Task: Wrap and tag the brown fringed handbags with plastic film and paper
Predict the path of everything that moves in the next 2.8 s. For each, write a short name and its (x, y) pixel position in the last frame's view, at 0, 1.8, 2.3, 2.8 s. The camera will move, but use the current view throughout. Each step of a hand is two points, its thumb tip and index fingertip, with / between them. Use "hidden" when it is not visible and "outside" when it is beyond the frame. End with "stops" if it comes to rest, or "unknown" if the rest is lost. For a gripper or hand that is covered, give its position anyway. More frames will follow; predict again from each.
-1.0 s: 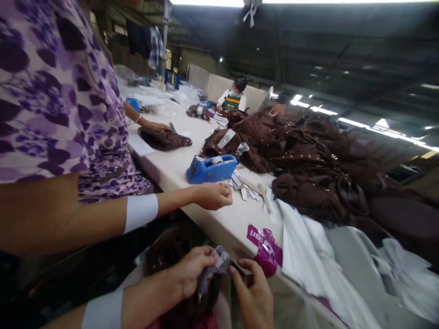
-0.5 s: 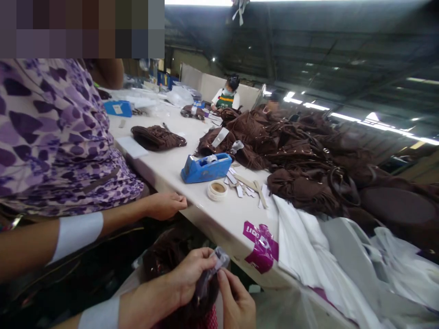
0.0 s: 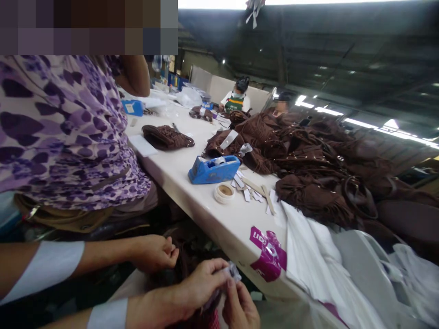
brown fringed handbag: (189, 270) (176, 255) stops
crumpled plastic film wrap: (232, 272) outside outside outside
left hand: (236, 275)/(233, 280) outside (209, 299)/(215, 304) outside

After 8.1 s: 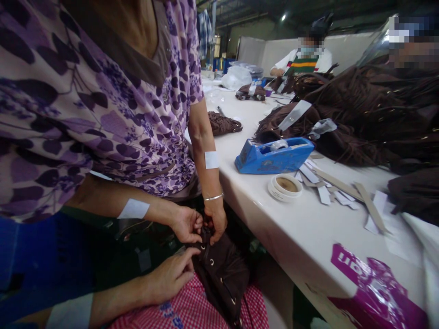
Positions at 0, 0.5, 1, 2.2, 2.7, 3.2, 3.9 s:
brown fringed handbag: (223, 270) (224, 272) (221, 260) (219, 274) (215, 270) (218, 252) (223, 268)
left hand: (193, 275)/(200, 259) (193, 272)/(204, 247) (193, 271)/(206, 248) (194, 270)/(209, 253) unknown

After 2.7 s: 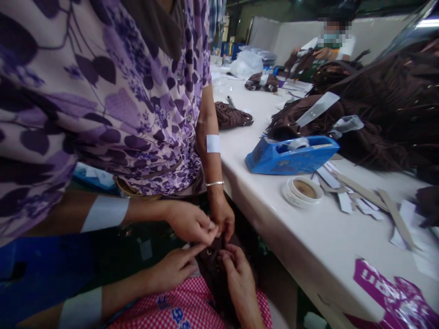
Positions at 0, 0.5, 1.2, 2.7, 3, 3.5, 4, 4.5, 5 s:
brown fringed handbag: (218, 272) (221, 254) (227, 274) (228, 269) (224, 260) (228, 244) (226, 257) (230, 253) (229, 257)
right hand: (223, 253)/(223, 248) (211, 246)/(213, 241) (244, 245)/(244, 243) (216, 326)/(205, 306) (244, 303)/(244, 271) (251, 291)/(246, 263) (220, 281)/(215, 294) (220, 286)/(218, 284) (216, 291)/(216, 287)

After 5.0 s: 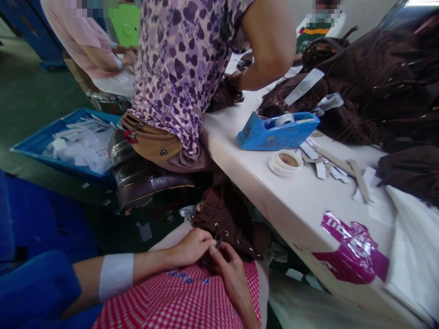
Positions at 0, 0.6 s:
right hand: (212, 248)/(212, 247) (204, 260)/(205, 249)

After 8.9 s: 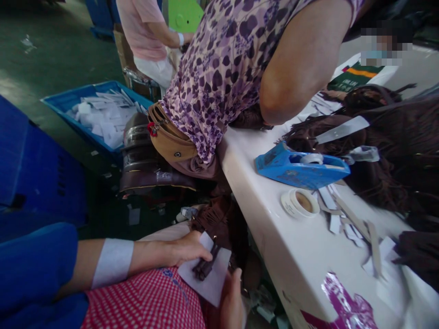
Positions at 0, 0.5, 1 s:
white wrapping paper sheet: hidden (203, 264) (210, 258)

